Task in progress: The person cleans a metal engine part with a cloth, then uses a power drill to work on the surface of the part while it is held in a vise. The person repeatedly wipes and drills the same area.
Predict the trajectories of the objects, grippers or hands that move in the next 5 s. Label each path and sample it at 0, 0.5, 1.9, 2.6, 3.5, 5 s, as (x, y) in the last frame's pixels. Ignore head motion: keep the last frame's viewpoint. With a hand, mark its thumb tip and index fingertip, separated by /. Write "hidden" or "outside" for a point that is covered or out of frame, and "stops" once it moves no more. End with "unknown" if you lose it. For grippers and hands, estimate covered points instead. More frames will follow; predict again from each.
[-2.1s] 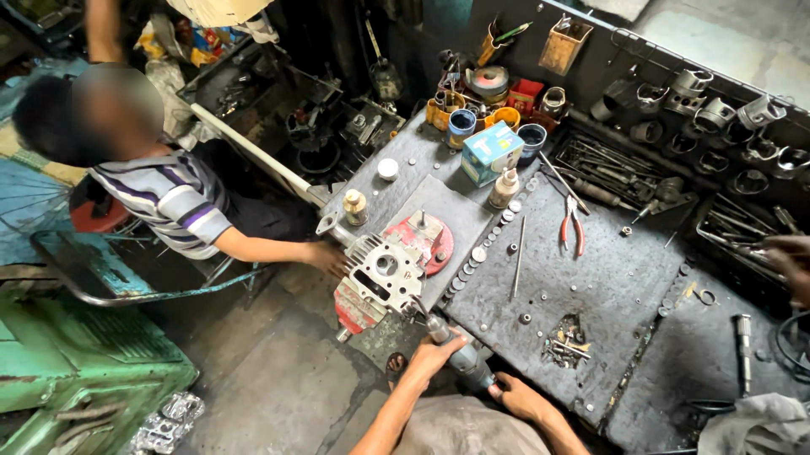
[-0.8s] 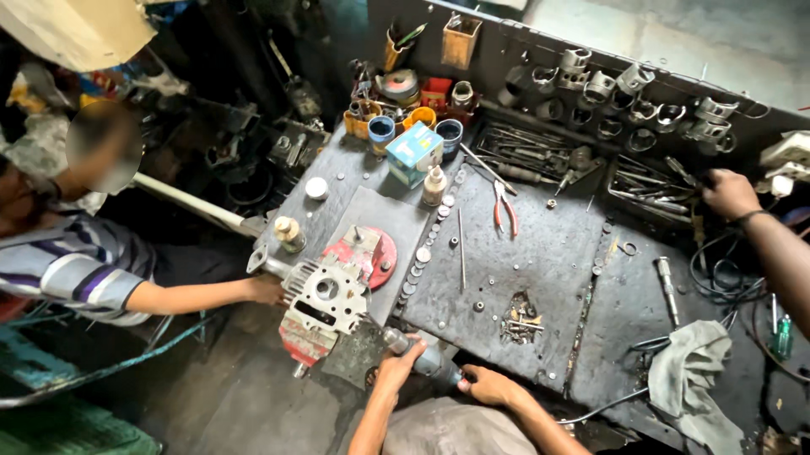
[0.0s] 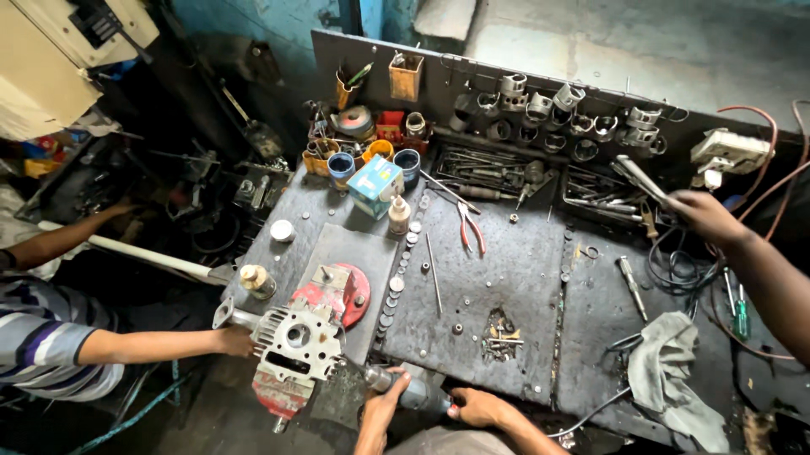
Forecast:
grey-blue power drill: (419, 394) (417, 393) (414, 389) (411, 391) (417, 406) (440, 391)
thin black rubber tube: (353, 365) (353, 364) (359, 354) (359, 360) (358, 371) (377, 345)
left hand: (405, 376)/(403, 372) (405, 377)/(401, 373) (404, 375)/(402, 373) (404, 377)/(401, 376) (401, 385)/(398, 384) (419, 346)/(418, 349)
right hand: (448, 412)/(450, 393) (446, 410)/(445, 398) (432, 414)/(427, 396) (439, 412)/(437, 397) (437, 419)/(438, 404) (467, 413)/(469, 401)

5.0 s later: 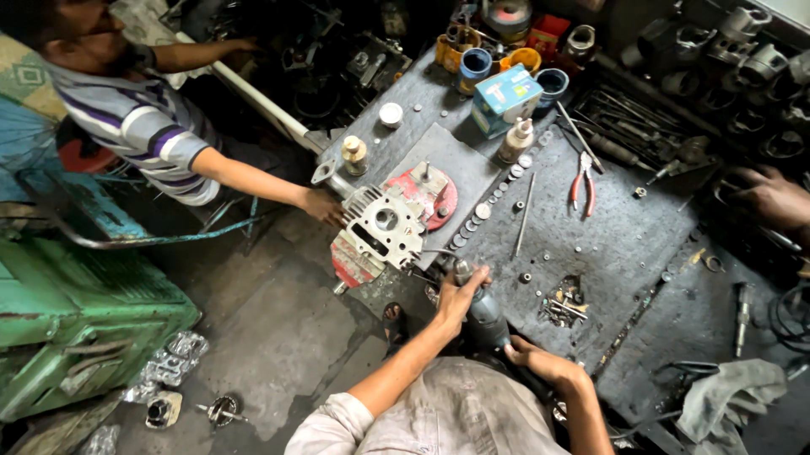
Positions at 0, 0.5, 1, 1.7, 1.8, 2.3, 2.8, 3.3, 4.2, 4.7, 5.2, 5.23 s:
grey-blue power drill: (485, 316) (503, 319) (503, 313) (506, 307) (508, 305) (581, 263) (589, 252) stops
thin black rubber tube: (440, 253) hidden hidden (496, 226) (467, 213) (442, 278) (465, 279) (482, 283) hidden hidden hidden hidden
left hand: (484, 270)/(481, 272) (515, 272)/(509, 277) (518, 243)/(503, 262) (522, 216)/(518, 248) (513, 208)/(509, 239) (442, 290)/(452, 298) (461, 301)/(469, 298) (456, 330)/(451, 312) (361, 269)/(363, 216) (349, 258)/(350, 212) (350, 255)/(359, 215) (350, 254)/(359, 214)
right hand: (505, 346)/(509, 335) (519, 357)/(517, 345) (518, 352)/(515, 336) (518, 373)/(519, 334) (521, 373)/(517, 336) (577, 309)/(574, 300) (587, 269)/(582, 257) (495, 283)/(483, 276) (406, 254)/(408, 238) (417, 255)/(416, 247) (411, 253)/(405, 241) (411, 253)/(404, 240)

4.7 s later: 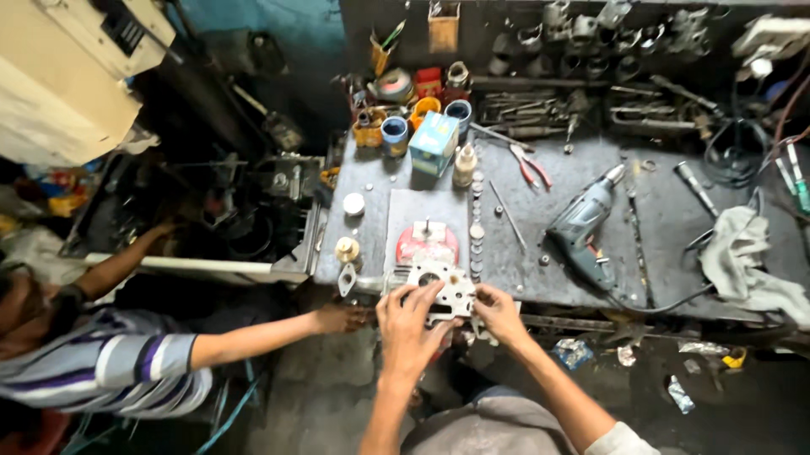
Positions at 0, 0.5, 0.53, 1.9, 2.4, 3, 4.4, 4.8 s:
left hand: (459, 323)/(441, 283) (457, 320)/(445, 282) (456, 320)/(444, 281) (465, 312)/(447, 269) (500, 338)/(491, 327) (480, 310)/(479, 297) (459, 289)/(479, 266) (465, 300)/(481, 282)
right hand: (472, 301)/(465, 296) (468, 302)/(456, 295) (468, 302)/(455, 295) (474, 292)/(465, 287) (482, 289)/(465, 276) (472, 297)/(457, 279) (483, 276)/(498, 256) (474, 264)/(480, 241)

